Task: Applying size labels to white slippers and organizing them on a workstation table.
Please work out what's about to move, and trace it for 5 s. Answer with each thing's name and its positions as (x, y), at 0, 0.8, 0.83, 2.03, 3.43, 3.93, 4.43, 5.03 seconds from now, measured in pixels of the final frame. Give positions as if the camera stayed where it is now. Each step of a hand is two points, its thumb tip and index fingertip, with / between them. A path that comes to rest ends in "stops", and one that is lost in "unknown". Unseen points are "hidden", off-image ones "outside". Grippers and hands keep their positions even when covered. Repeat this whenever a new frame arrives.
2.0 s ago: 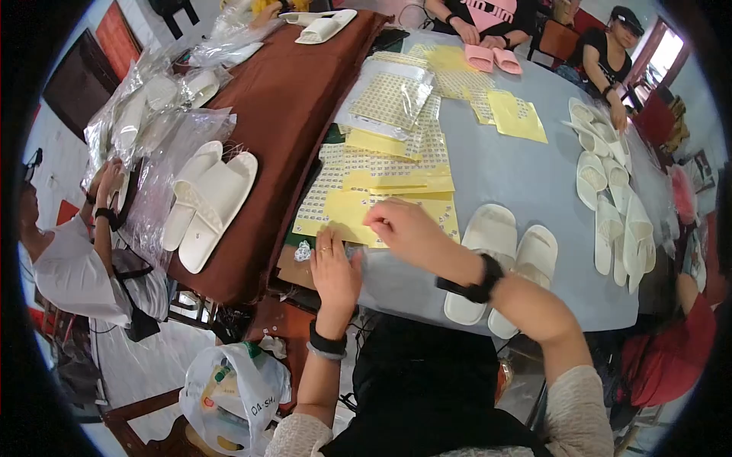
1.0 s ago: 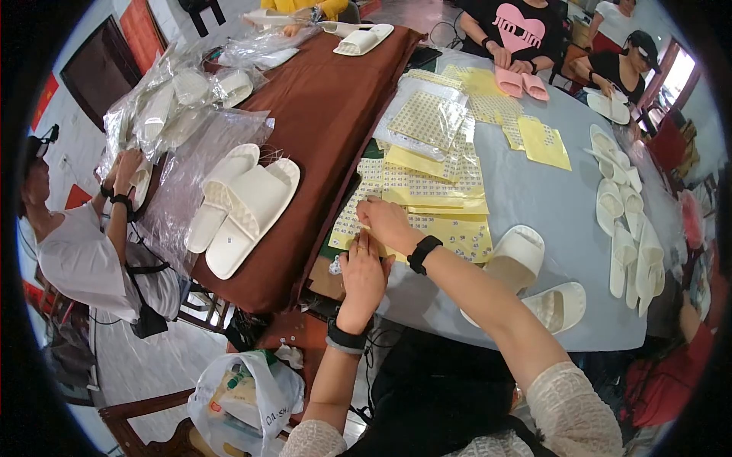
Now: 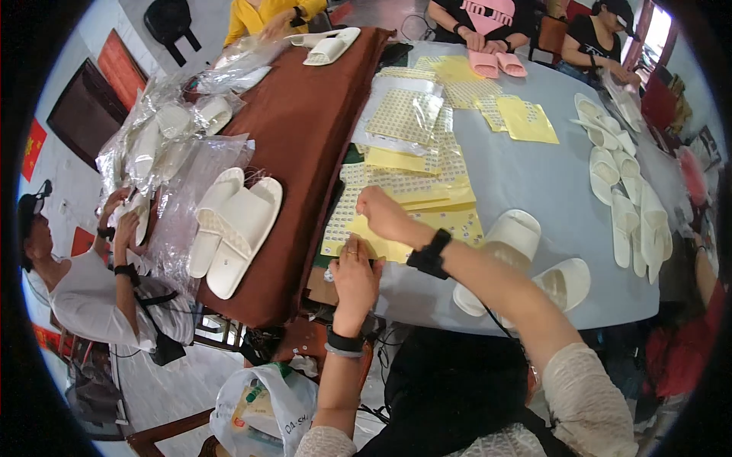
pair of white slippers: (524, 268) (535, 271) (536, 271) (553, 269) (647, 206) stops
pair of white slippers: hidden hidden hidden (255, 175) (320, 148) (524, 271) (516, 268) (517, 263)
left hand: (379, 262)/(359, 240) (469, 305)/(473, 289) (469, 305)/(473, 288) (504, 278)/(505, 239) (302, 153)/(293, 152) (518, 296)/(513, 270) (483, 325)/(477, 287) (513, 344)/(523, 310)
right hand: (363, 211)/(364, 208) (480, 283)/(483, 279) (482, 282)/(487, 279) (554, 287)/(561, 260) (522, 305)/(532, 258) (550, 297)/(575, 266) (538, 315)/(556, 288) (546, 303)/(550, 297)

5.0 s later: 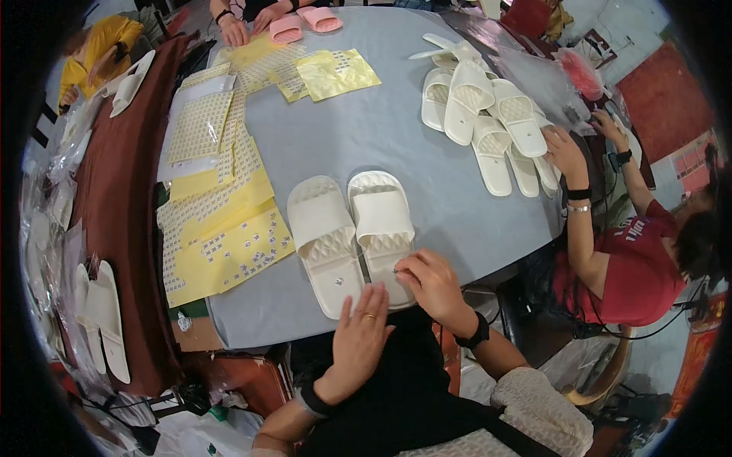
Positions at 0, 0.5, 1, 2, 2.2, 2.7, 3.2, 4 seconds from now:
left hand: (386, 328)/(377, 292) (393, 328)/(389, 295) (395, 329)/(391, 295) (356, 317)/(344, 284) (362, 315)/(345, 278) (330, 309)/(310, 278) (314, 278)/(290, 246) (314, 277)/(292, 247)
right hand: (403, 276)/(405, 269) (402, 272)/(403, 267) (401, 277)/(403, 272) (352, 277)/(349, 270) (357, 271)/(355, 264) (273, 222)/(273, 216) (304, 230)/(301, 227) (298, 225)/(298, 218)

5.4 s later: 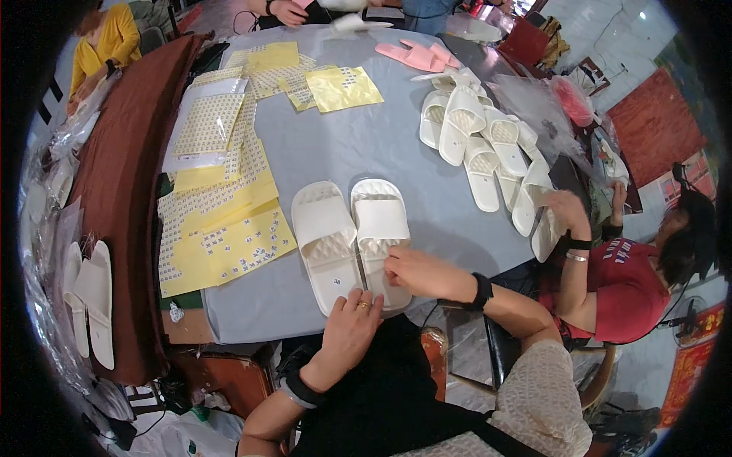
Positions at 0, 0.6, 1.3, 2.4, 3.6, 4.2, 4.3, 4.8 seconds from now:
pair of white slippers: (352, 246) (353, 245) (429, 180) (497, 152) stops
pair of white slippers: (89, 299) (89, 299) (91, 299) (299, 256) (366, 245) stops
left hand: (376, 322)/(382, 295) (357, 310)/(353, 281) (103, 297)/(80, 295) (276, 257)/(268, 231) (364, 318)/(350, 281) (364, 330)/(356, 290) stops
right hand: (392, 283)/(394, 276) (387, 285)/(381, 266) (441, 201)/(445, 170) (333, 354)/(339, 288) (411, 289)/(417, 265) (407, 282)/(412, 274) stops

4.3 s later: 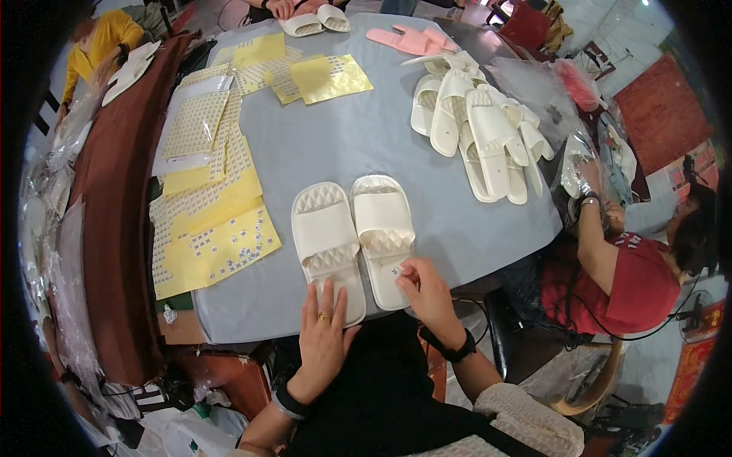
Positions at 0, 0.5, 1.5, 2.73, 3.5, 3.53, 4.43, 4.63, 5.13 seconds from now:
pair of white slippers: (353, 246) (353, 245) (322, 257) (353, 239) (356, 237) (356, 236) (354, 248) stops
left hand: (354, 330)/(344, 290) (354, 327)/(344, 288) (294, 280)/(261, 253) (354, 326)/(354, 305) (356, 324)/(349, 301) (355, 323)/(349, 300) (328, 305)/(309, 277) (291, 290)/(263, 264) (305, 286)/(276, 256)
right hand: (399, 278)/(404, 270) (404, 279)/(407, 273) (306, 257)/(310, 250) (352, 287)/(347, 283) (353, 288)/(347, 282) (353, 289)/(347, 282) (327, 265)/(327, 260) (275, 210)/(276, 206) (283, 238)/(285, 233)

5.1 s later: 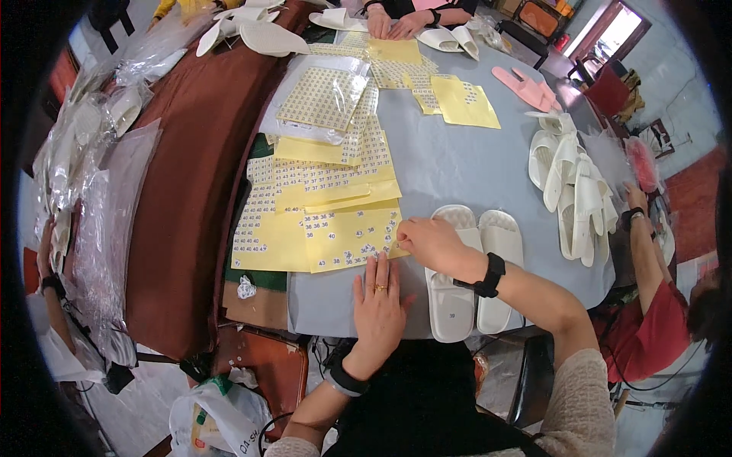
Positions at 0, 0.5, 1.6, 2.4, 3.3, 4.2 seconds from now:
pair of white slippers: (475, 272) (475, 272) (475, 272) (469, 267) (460, 262) (602, 141)
right hand: (402, 244)/(406, 240) (398, 244)/(401, 240) (493, 322)/(496, 313) (491, 317)/(495, 310) (479, 301)/(478, 282) (594, 163)/(599, 161)

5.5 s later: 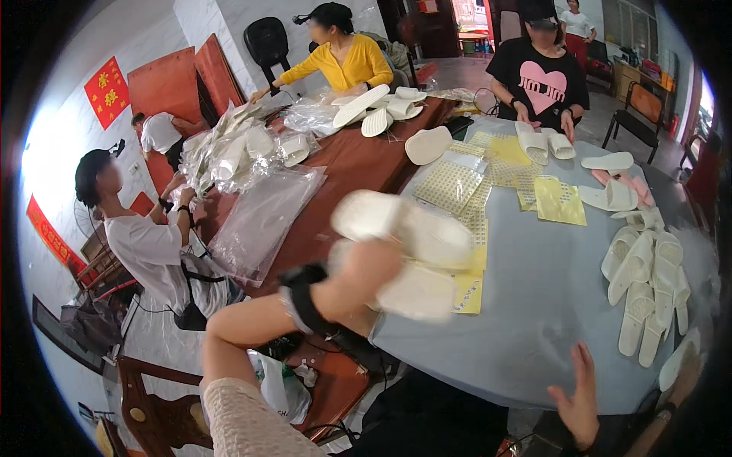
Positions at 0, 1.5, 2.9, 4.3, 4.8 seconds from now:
pair of white slippers: (400, 254) (533, 361) (531, 363) (511, 349) (511, 348)
clear plastic bag: (697, 269) (697, 269) (647, 248) (694, 291) (694, 291)
left hand: (385, 268)/(386, 257) (277, 222)/(272, 222) (482, 403)/(513, 388) (473, 346)/(479, 313) (467, 385)/(477, 367)
right hand: (547, 393)/(568, 361) (561, 377)/(574, 361) (684, 306)/(681, 292) (524, 389)/(556, 364) (527, 387)/(536, 381)

